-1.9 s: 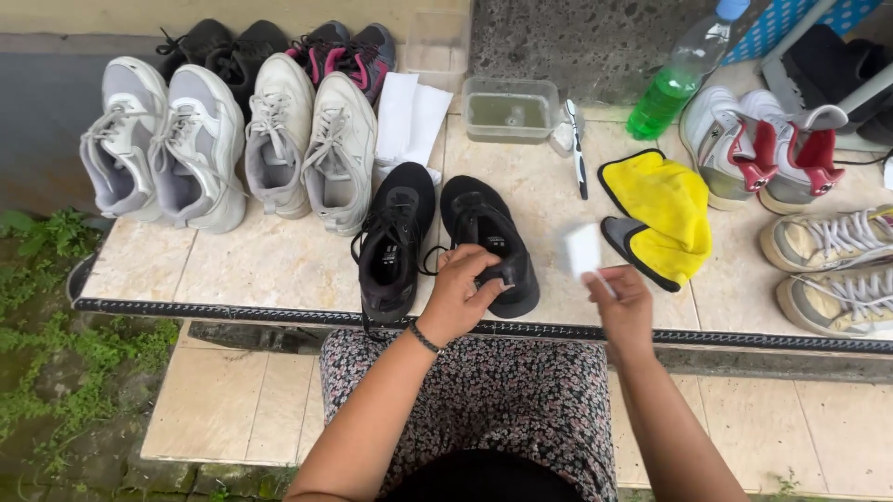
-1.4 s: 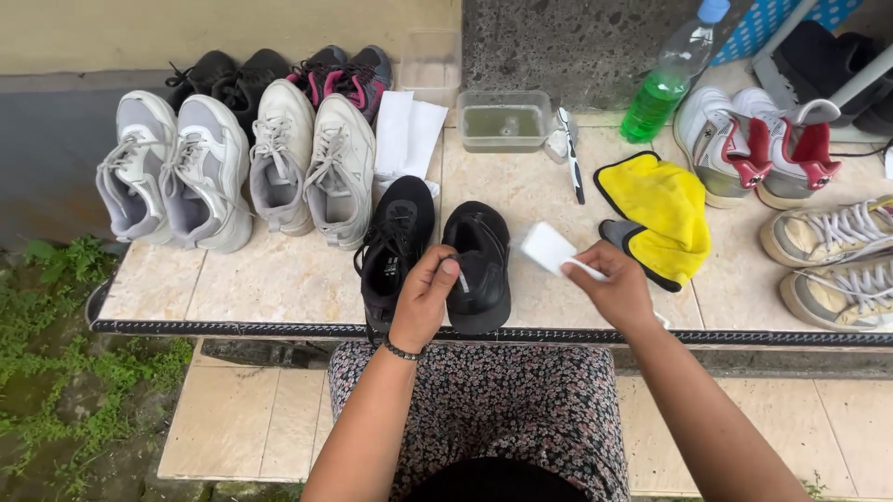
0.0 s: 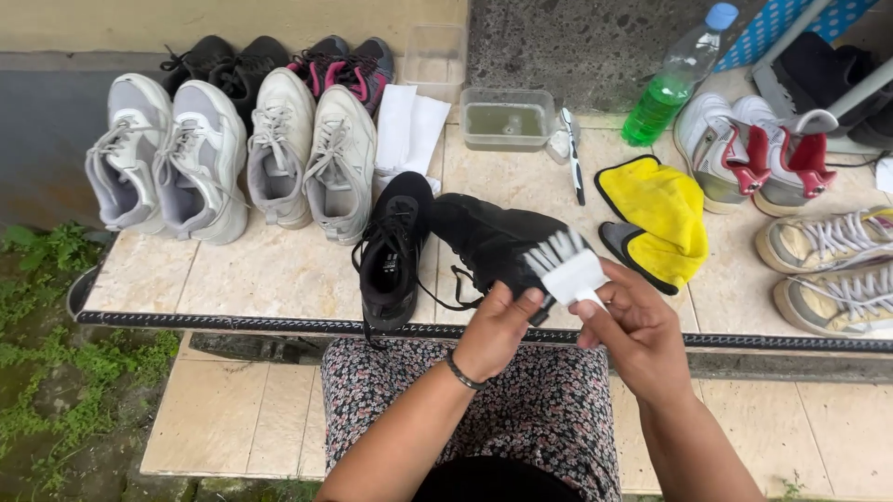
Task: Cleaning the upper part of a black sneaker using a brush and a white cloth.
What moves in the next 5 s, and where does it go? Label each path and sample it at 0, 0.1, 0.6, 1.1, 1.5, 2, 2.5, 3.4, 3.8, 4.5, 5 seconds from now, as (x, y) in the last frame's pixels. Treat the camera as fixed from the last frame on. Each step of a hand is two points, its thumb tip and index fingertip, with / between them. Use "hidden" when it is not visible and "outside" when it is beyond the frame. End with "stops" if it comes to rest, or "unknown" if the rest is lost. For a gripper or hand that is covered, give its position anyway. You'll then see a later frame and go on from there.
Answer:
black sneaker: (497, 247) (507, 234) (443, 213) (420, 218) (413, 218) (416, 215) (457, 232) (425, 215) (457, 220) (505, 240) (495, 241)
white scrub brush: (572, 276) (579, 279) (565, 273) (553, 269) (540, 266) (536, 263) (550, 277) (583, 269) (603, 268) (599, 277) (587, 270)
left hand: (539, 284)/(543, 270) (536, 307)/(544, 291) (514, 300)/(525, 274) (484, 294)/(494, 268) (487, 292)/(496, 265) (489, 289)/(503, 262) (493, 296)/(502, 265) (494, 291)/(504, 275) (483, 283)/(501, 245) (480, 257)/(501, 224) (473, 278)/(486, 238)
right hand: (582, 309)/(592, 259) (587, 309)/(594, 264) (575, 300)/(580, 270) (565, 293)/(562, 266) (559, 291)/(560, 258) (549, 290)/(553, 259) (560, 304)/(568, 269) (587, 297)/(598, 266) (600, 294)/(614, 272) (602, 307)/(614, 272) (592, 295)/(599, 271)

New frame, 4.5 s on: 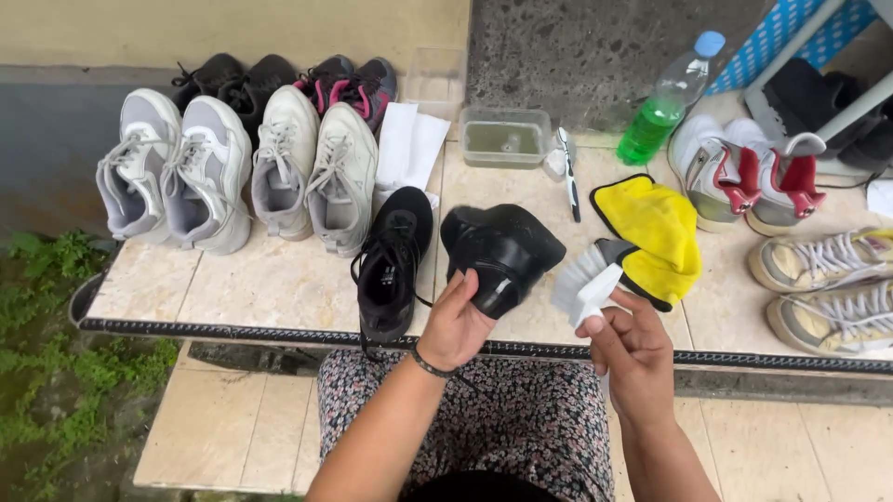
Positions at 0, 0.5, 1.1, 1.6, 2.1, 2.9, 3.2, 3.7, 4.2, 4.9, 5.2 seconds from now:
black sneaker: (500, 254) (489, 254) (484, 249) (485, 248) (474, 249) (448, 256) (466, 267) (462, 268) (463, 267) (513, 259) (536, 294)
white scrub brush: (592, 291) (580, 284) (540, 271) (540, 278) (517, 291) (557, 287) (521, 273) (525, 277) (515, 289) (607, 286) (651, 285)
left hand: (474, 269)/(495, 238) (467, 291)/(480, 251) (465, 274)/(495, 255) (462, 284)/(504, 262) (452, 295)/(478, 261) (417, 281)/(431, 247) (456, 288)/(475, 263) (454, 287)/(462, 253) (454, 290)/(469, 258) (498, 292)/(488, 258) (508, 280)/(497, 253)
right hand: (594, 320)/(606, 287) (585, 308)/(593, 285) (551, 298)/(558, 264) (549, 308)/(554, 275) (530, 320)/(531, 286) (565, 309)/(569, 286) (536, 301)/(540, 266) (541, 304)/(548, 270) (530, 317)/(531, 282) (606, 311)/(617, 283) (644, 319)/(665, 285)

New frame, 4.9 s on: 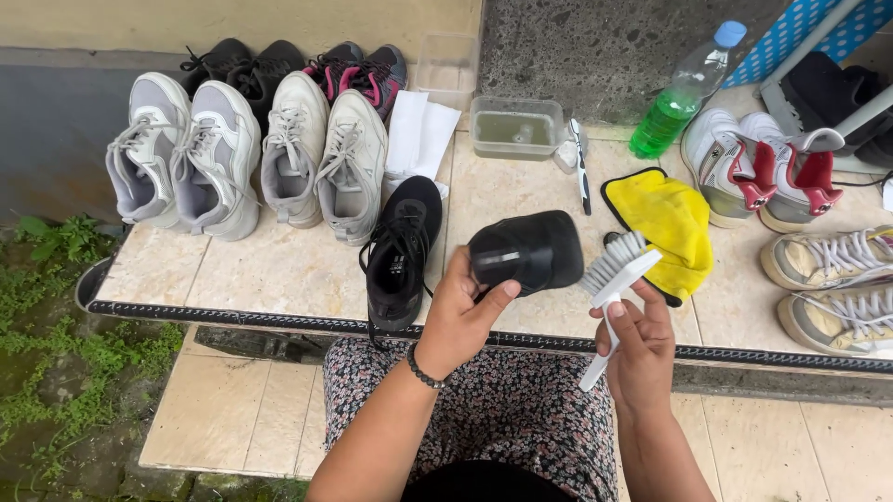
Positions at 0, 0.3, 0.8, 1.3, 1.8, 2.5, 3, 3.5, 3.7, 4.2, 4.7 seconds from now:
black sneaker: (526, 252) (549, 288) (539, 293) (537, 333) (529, 350) (514, 320) (498, 328) (489, 335) (498, 331) (501, 319) (504, 322)
white scrub brush: (619, 282) (666, 282) (581, 345) (604, 273) (579, 302) (602, 219) (568, 245) (549, 274) (541, 267) (600, 247) (606, 266)
left hand: (510, 285)/(501, 251) (521, 273)/(510, 246) (536, 281)/(533, 272) (526, 272)/(532, 268) (528, 272)/(535, 278) (511, 268)/(511, 265) (493, 266)/(492, 251) (483, 260)/(488, 257) (470, 258)/(497, 256) (494, 295)/(497, 261) (499, 272)/(502, 257)
right hand: (618, 307)/(629, 279) (658, 316)/(680, 283) (586, 356)/(571, 313) (623, 286)/(620, 235) (587, 304)/(573, 268) (604, 223)/(591, 185) (575, 224)/(556, 208) (560, 247)/(544, 231) (554, 246)/(538, 232) (620, 254)/(613, 235) (615, 287)/(613, 254)

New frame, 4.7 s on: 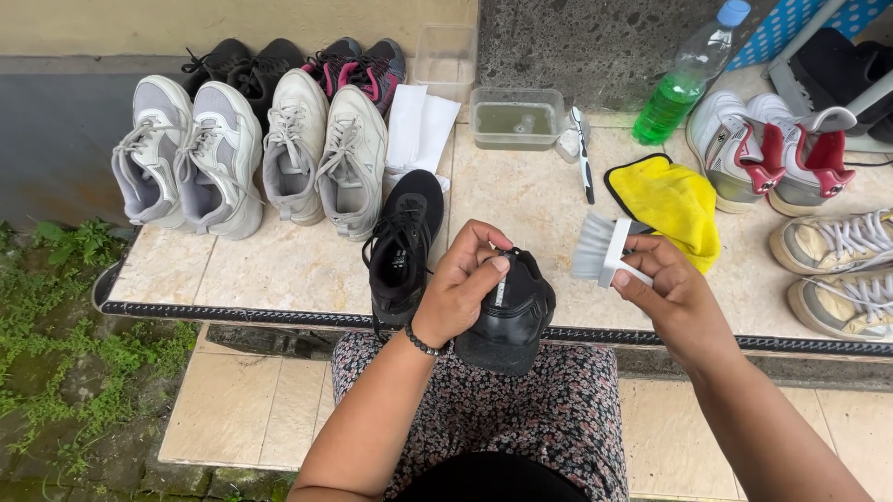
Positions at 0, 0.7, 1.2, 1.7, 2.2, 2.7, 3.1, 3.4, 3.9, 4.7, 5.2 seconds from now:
black sneaker: (505, 312) (501, 306) (495, 308) (504, 276) (503, 269) (498, 269) (501, 272) (502, 261) (505, 264) (496, 267) (491, 263)
white scrub brush: (608, 254) (556, 320) (539, 331) (580, 252) (585, 276) (539, 321) (607, 215) (607, 213) (543, 192) (559, 141) (543, 115)
left hand: (499, 262)/(502, 247) (492, 249)/(490, 257) (476, 263)/(471, 270) (491, 269)/(482, 275) (476, 235)/(470, 248) (463, 243)/(454, 259) (504, 291)/(493, 300) (486, 286)/(480, 281) (478, 300)/(481, 283) (471, 298)/(478, 287) (471, 302)/(479, 289)
right hand: (617, 275)/(616, 242) (579, 311)/(579, 283) (543, 330)/(539, 296) (594, 272)/(595, 252) (597, 286)/(604, 261) (546, 323)/(543, 292) (624, 232)/(624, 220) (621, 234)/(625, 217) (556, 202)/(556, 180) (561, 167)/(569, 154) (546, 150)/(551, 128)

